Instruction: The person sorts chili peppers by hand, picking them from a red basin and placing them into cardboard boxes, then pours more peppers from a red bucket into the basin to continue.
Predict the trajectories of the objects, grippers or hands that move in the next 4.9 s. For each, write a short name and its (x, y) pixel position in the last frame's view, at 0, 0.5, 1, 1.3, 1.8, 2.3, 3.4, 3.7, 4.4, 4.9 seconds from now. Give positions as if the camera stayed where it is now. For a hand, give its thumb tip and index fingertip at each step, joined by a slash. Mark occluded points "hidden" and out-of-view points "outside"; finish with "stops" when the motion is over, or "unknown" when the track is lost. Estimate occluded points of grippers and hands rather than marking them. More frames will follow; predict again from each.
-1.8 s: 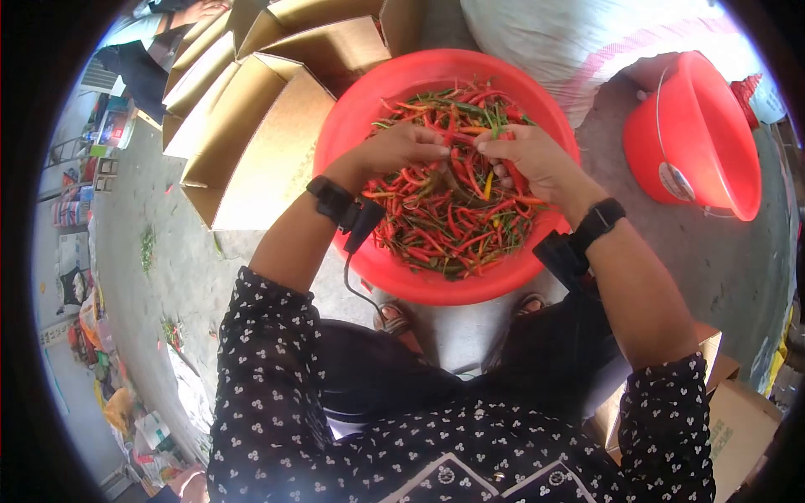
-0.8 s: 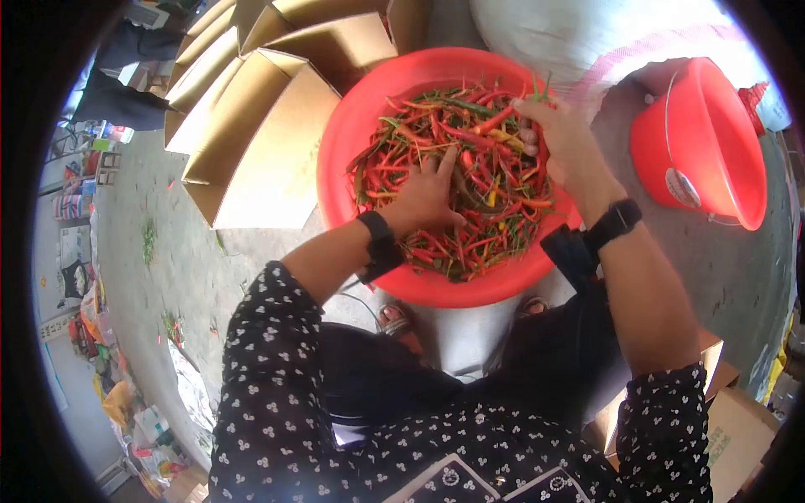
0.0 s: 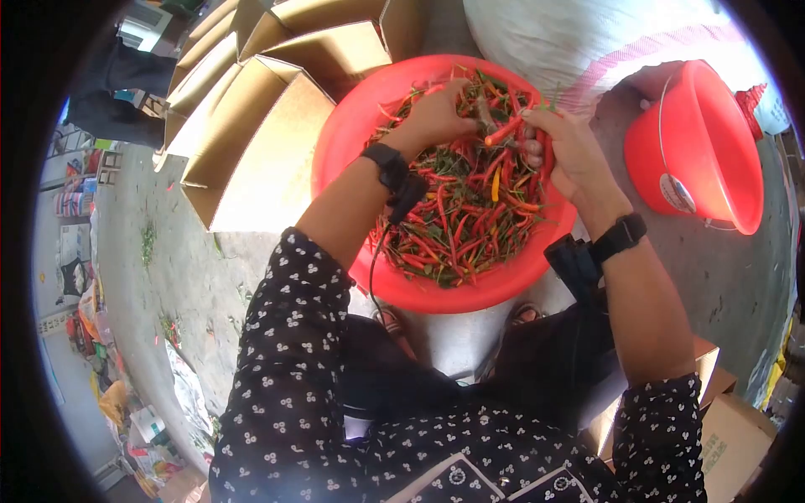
bunch of red chili peppers: (528, 133) (519, 139) (513, 143) (509, 150) (511, 151) (508, 162) (530, 141) (533, 144) (519, 141) (526, 153)
left hand: (480, 125)/(464, 86) (432, 185)/(432, 180) (407, 142)/(413, 149) (416, 133)/(426, 143) (437, 191)/(430, 185) (452, 145)/(464, 143) (467, 189)/(464, 183) (460, 160)/(453, 162) (476, 134)/(478, 100) unknown
right hand: (525, 113)/(529, 119) (513, 114)/(515, 123) (506, 116)/(501, 123) (501, 121)/(493, 125) (493, 125)/(498, 130) (480, 146)/(485, 150) (519, 108)/(522, 116) (524, 115)/(527, 122) (502, 116)/(508, 118) (511, 113)/(506, 107)

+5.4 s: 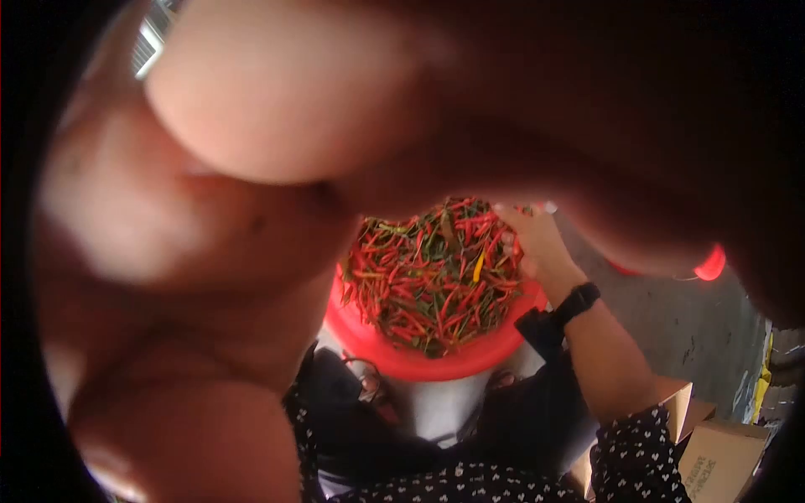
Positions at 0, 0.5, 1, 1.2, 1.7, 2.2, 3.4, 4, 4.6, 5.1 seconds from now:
bunch of red chili peppers: (518, 236) (511, 224) (499, 227) (499, 226) (494, 221) (509, 212) (493, 229) (524, 205) (506, 220) (499, 233)
left hand: (395, 431)/outside (403, 265)/(401, 258) (402, 259)/(411, 242) (396, 224)/(396, 217) (416, 201)/(420, 209) (418, 211)/(426, 202) (466, 222)/(476, 225) (387, 283)/(371, 235) (387, 268)/(393, 266) (408, 220)/(411, 220)
right hand: (499, 208)/(501, 209) (491, 199)/(497, 202) (477, 208)/(482, 205) (483, 207)/(488, 203) (475, 210)/(476, 206) (495, 205)/(499, 204) (471, 209)/(468, 209) (521, 171)/(518, 173) (497, 199)/(491, 197) (478, 213)/(479, 215)

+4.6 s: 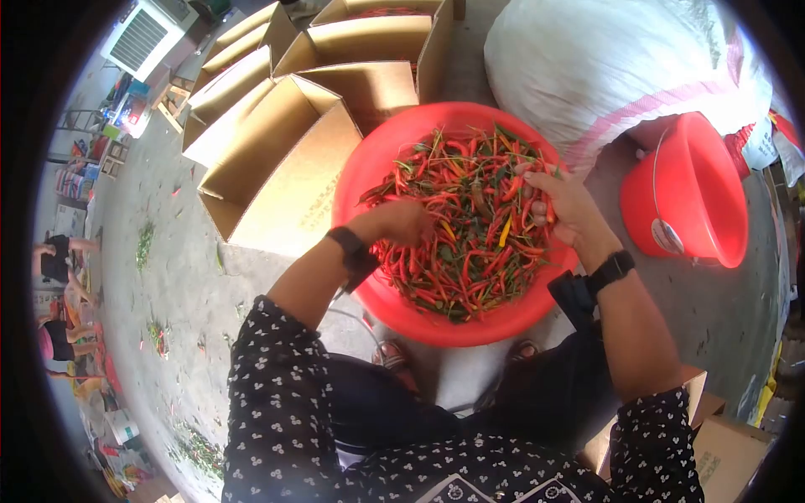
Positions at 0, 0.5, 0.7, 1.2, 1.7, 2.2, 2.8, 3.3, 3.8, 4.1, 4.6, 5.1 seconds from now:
bunch of red chili peppers: (536, 196) (529, 209) (522, 209) (510, 213) (506, 219) (520, 201) (510, 208) (499, 213) (497, 225) (509, 210) (521, 201) (526, 199)
left hand: (413, 239)/(419, 237) (437, 191)/(439, 191) (459, 183)/(468, 181) (491, 196)/(485, 178) (476, 192)/(484, 184) (410, 256)/(407, 249) (429, 219)/(435, 214) (481, 211)/(492, 192) (477, 195)/(476, 199) (450, 197)/(445, 198) (445, 256)/(457, 250) (414, 171)/(406, 153)
right hand: (528, 174)/(522, 172) (509, 187)/(509, 190) (506, 186)/(507, 191) (496, 187)/(498, 187) (490, 200)/(488, 200) (507, 176)/(508, 181) (499, 185)/(498, 191) (484, 200)/(484, 194) (480, 214)/(480, 210) (499, 182)/(501, 182) (510, 174)/(516, 183) (513, 173)/(519, 181)

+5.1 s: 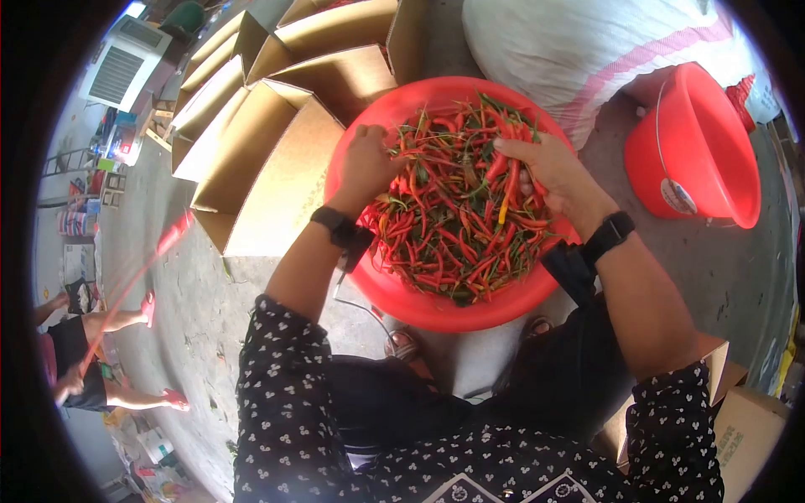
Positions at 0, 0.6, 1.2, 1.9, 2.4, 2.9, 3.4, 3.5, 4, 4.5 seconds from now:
bunch of red chili peppers: (516, 170) (503, 175) (503, 180) (506, 179) (525, 183) (528, 170) (541, 165) (537, 166) (518, 171) (508, 184)
left hand: (398, 155)/(388, 138) (438, 233)/(444, 223) (438, 193)/(440, 199) (419, 262)/(395, 195) (418, 238)/(398, 193) (456, 158)/(446, 134) (434, 136)/(434, 126) (420, 193)/(417, 187) (442, 250)/(437, 244) (464, 169)/(474, 155)
right hand: (497, 143)/(506, 151) (489, 145)/(492, 154) (489, 155)/(488, 154) (487, 154)/(489, 154) (511, 157)/(506, 151) (515, 142)/(513, 142) (528, 135)/(527, 136) (526, 136)/(523, 133) (506, 140)/(505, 147) (494, 159)/(494, 157)

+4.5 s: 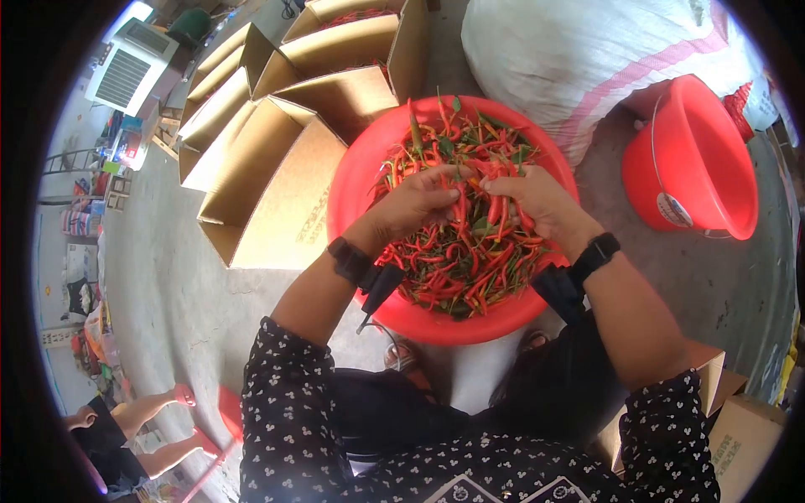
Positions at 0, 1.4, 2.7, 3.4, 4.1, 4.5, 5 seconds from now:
bunch of red chili peppers: (502, 205) (526, 183) (521, 189) (496, 207) (506, 194) (505, 193) (501, 203)
left hand: (459, 191)/(470, 176) (462, 210)/(455, 201) (395, 231)/(390, 230) (434, 217)/(433, 226) (414, 237)/(424, 226) (417, 237)/(423, 229) (410, 199)/(419, 196)
right hand: (488, 181)/(488, 179) (514, 159)/(508, 155) (507, 164)/(507, 169) (478, 188)/(478, 182) (487, 172)/(488, 162) (486, 173)/(486, 165) (480, 183)/(482, 179)

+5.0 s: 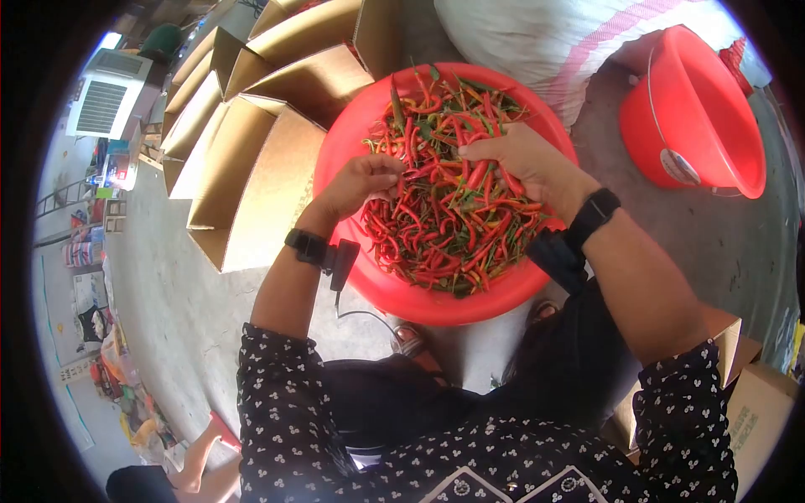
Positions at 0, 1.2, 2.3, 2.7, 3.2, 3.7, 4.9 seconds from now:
bunch of red chili peppers: (488, 170) (486, 164) (472, 171) (478, 163) (462, 174) (435, 147) hidden
left hand: (393, 176)/(403, 172) (389, 189)/(382, 190) (440, 185)/(437, 194) (409, 241)/(403, 235) (421, 153)/(442, 146) (394, 141)/(423, 111) (388, 229)/(384, 216)
right hand: (462, 151)/(465, 146) (467, 143)/(465, 146) (455, 153)/(452, 151) (458, 145)/(457, 141) (446, 151)/(440, 153) (451, 142)/(437, 143) (440, 165)/(438, 164)

